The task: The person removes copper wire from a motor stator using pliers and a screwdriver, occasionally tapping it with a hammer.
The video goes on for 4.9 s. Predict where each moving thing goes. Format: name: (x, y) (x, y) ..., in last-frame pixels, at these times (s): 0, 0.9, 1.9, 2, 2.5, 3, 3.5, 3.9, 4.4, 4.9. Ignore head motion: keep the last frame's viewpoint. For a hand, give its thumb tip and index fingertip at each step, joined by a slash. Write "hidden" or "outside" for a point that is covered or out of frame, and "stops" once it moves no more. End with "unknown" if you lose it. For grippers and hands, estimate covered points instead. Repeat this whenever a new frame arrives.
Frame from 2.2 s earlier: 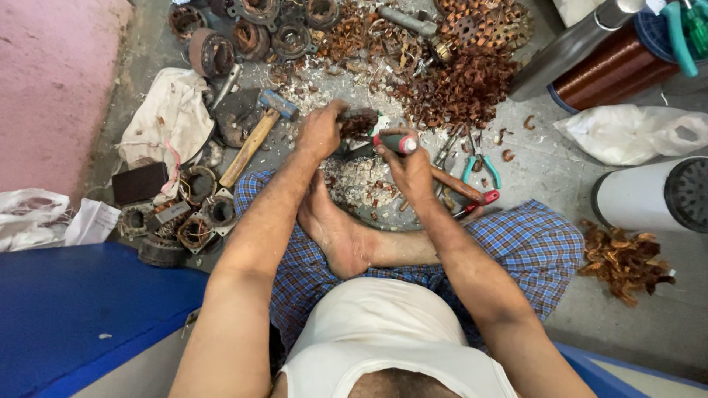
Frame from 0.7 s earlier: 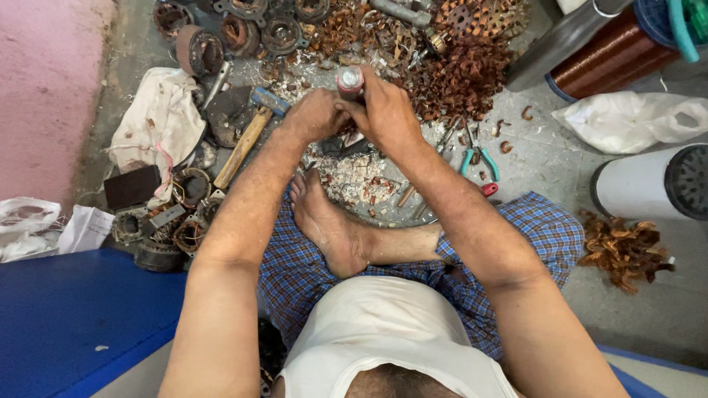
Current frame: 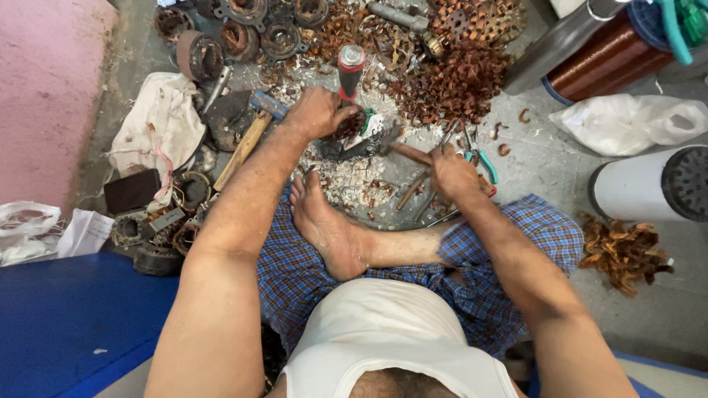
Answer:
copper-wound motor stator: (350, 124) (350, 128) (353, 116) (351, 125) (356, 122) (359, 144) (371, 159) (367, 137) (364, 117) (356, 113)
red and dark green screwdriver: (348, 80) (356, 88) (358, 72) (352, 82) (356, 73) (369, 127) (384, 135) (386, 133) (415, 98) (400, 107)
small hammer with dark brown handle: (426, 158) (402, 88) (414, 76) (426, 87) (434, 175) hidden hidden hidden (427, 159) (427, 159)
left hand: (356, 112)/(334, 116) (360, 119)/(339, 122) (359, 112)/(346, 111) (358, 114)/(344, 108) (344, 119)/(343, 111) (350, 130)/(361, 133) (387, 127)/(389, 136) (379, 127)/(380, 124) (352, 129)/(358, 115) (341, 124)/(347, 102)
right hand: (434, 170)/(439, 158) (449, 133)/(442, 98) (445, 115)/(463, 57) (448, 129)/(443, 84) (439, 175)/(432, 153) (357, 134)/(371, 109) (382, 140)/(391, 114) (377, 148)/(387, 121) (415, 103)/(431, 73) (399, 112)/(408, 91)

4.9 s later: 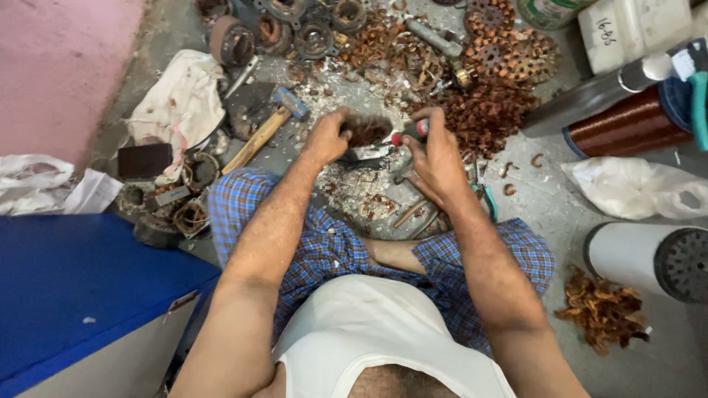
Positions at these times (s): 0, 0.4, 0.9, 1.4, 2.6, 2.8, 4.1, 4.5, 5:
copper-wound motor stator: (364, 129) (366, 135) (367, 139) (366, 139) (367, 142) (365, 144) (369, 147) (369, 153) (366, 144)
red and dark green screwdriver: (407, 134) (408, 131) (413, 117) (404, 116) (369, 97) (372, 105) (374, 105) (375, 114) (373, 104)
small hammer with dark brown handle: (418, 182) (418, 182) (418, 182) (418, 182) (433, 194) (438, 172) (459, 108) (454, 103) (442, 160)
left hand: (348, 137)/(358, 117) (354, 137)/(356, 120) (353, 140)/(361, 126) (352, 143)/(368, 124) (376, 134)/(364, 128) (374, 135)/(364, 130) (377, 136)/(360, 133) (377, 136)/(364, 131) (373, 139)/(355, 133)
right hand: (406, 138)/(417, 121) (405, 133)/(413, 113) (408, 123)/(424, 94) (398, 123)/(414, 93) (442, 206)/(445, 188) (444, 181)/(442, 177) (499, 158)/(475, 106) (469, 145)/(452, 90) (443, 177)/(431, 147)

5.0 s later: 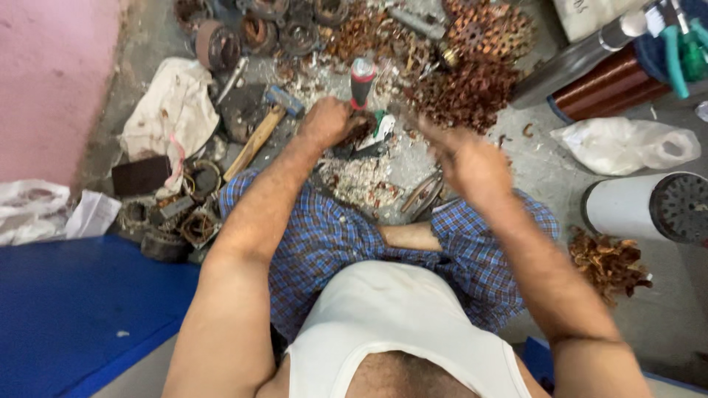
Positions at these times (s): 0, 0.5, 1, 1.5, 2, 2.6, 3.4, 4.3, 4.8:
red and dark green screwdriver: (361, 86) (363, 94) (399, 149) (396, 137) (400, 131) (394, 101) (375, 80) (366, 80) (369, 87)
small hammer with dark brown handle: (434, 135) (417, 176) (417, 176) (417, 176) (417, 176) (417, 176) (417, 176) (437, 131) (580, 62)
left hand: (363, 122)/(345, 118) (348, 120)/(352, 114) (346, 121)/(359, 109) (354, 118)/(356, 109) (344, 129)/(350, 110) (341, 132)/(351, 117) (369, 116)/(360, 115) (369, 118)/(363, 110) (368, 120)/(361, 116)
right hand: (436, 153)/(422, 124) (369, 132)/(399, 74) (391, 161)/(402, 141) (389, 147)/(399, 128) (393, 137)/(402, 118) (382, 109)/(399, 85) (360, 96)/(381, 62) (441, 159)/(443, 135) (513, 78)/(507, 41)

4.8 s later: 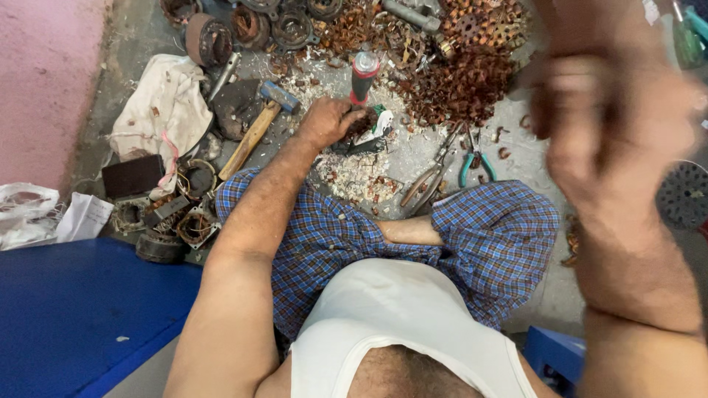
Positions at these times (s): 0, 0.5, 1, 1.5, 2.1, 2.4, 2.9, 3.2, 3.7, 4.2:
copper-wound motor stator: (358, 124) (360, 124) (355, 114) (356, 117) (353, 115) (354, 115) (358, 109) (355, 109) stops
red and dark green screwdriver: (362, 82) (363, 83) (355, 80) (356, 78) (380, 159) (399, 145) (392, 135) (393, 132) (405, 93) (387, 79)
small hammer with dark brown handle: (575, 44) (598, 86) (426, 66) (427, 184) (455, 198) stops
left hand: (362, 115)/(355, 111) (364, 114)/(356, 108) (361, 111)/(354, 105) (359, 110)/(351, 102) (341, 114)/(358, 99) (342, 112)/(360, 90) (347, 103)/(354, 88) (337, 112)/(350, 88) (340, 113)/(354, 91) (341, 120)/(357, 101)
right hand: (506, 66)/(500, 29) (463, 113)/(446, 66) (445, 120)/(438, 65) (428, 181)/(414, 164) (367, 166)/(378, 146) (389, 155)/(404, 133) (385, 143)/(398, 124) (390, 142)/(400, 122) (395, 99)/(414, 76) (377, 85)/(395, 60)

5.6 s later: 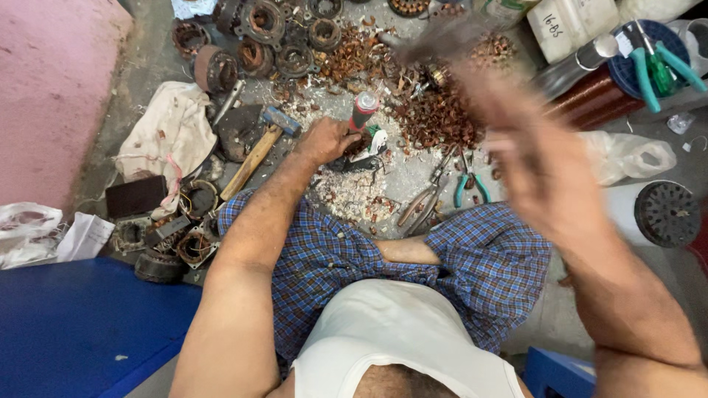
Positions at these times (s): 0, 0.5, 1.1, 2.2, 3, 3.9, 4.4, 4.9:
red and dark green screwdriver: (361, 115) (365, 120) (364, 105) (383, 137) (383, 107) (354, 92) (356, 95) (356, 99)
small hammer with dark brown handle: (476, 83) (609, 176) (429, 194) (409, 192) (409, 192) (418, 194) (438, 105) (533, 92)
left hand: (360, 139)/(355, 129) (359, 139)/(351, 132) (354, 140)/(354, 123) (342, 130)/(346, 113) (336, 146)/(348, 123) (358, 129)/(349, 122) (355, 130)/(343, 128) (355, 134)/(339, 134)
right hand: (496, 143)/(504, 87) (468, 153)/(478, 105) (435, 207)/(429, 186) (379, 140)/(383, 115) (377, 110)/(387, 76) (409, 200)/(410, 178) (444, 135)/(442, 107) (458, 103)/(440, 55)

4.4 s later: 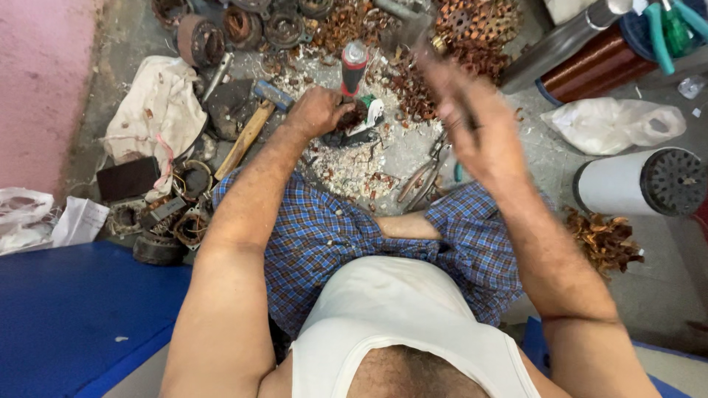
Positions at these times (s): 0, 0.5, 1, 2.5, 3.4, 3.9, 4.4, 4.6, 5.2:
red and dark green screwdriver: (352, 73) (352, 77) (356, 84) (345, 78) (393, 152) (378, 137) (389, 128) (397, 108) (371, 83)
small hammer with dark brown handle: (437, 80) (541, 60) (399, 79) (418, 178) (414, 159) stops
left hand: (352, 111)/(339, 109) (352, 115)/(336, 116) (351, 114)/(339, 112) (337, 118)/(336, 113) (336, 115)/(349, 95) (339, 121)/(343, 104) (326, 124)/(341, 103) (328, 121)/(342, 104) (334, 125)/(347, 103)
right hand: (445, 113)/(442, 82) (458, 77)/(438, 23) (437, 109)/(424, 76) (417, 180)/(406, 163) (378, 159)/(393, 138) (370, 146)/(378, 128) (382, 134)/(389, 116) (384, 117)/(400, 93) (355, 96)/(369, 71)

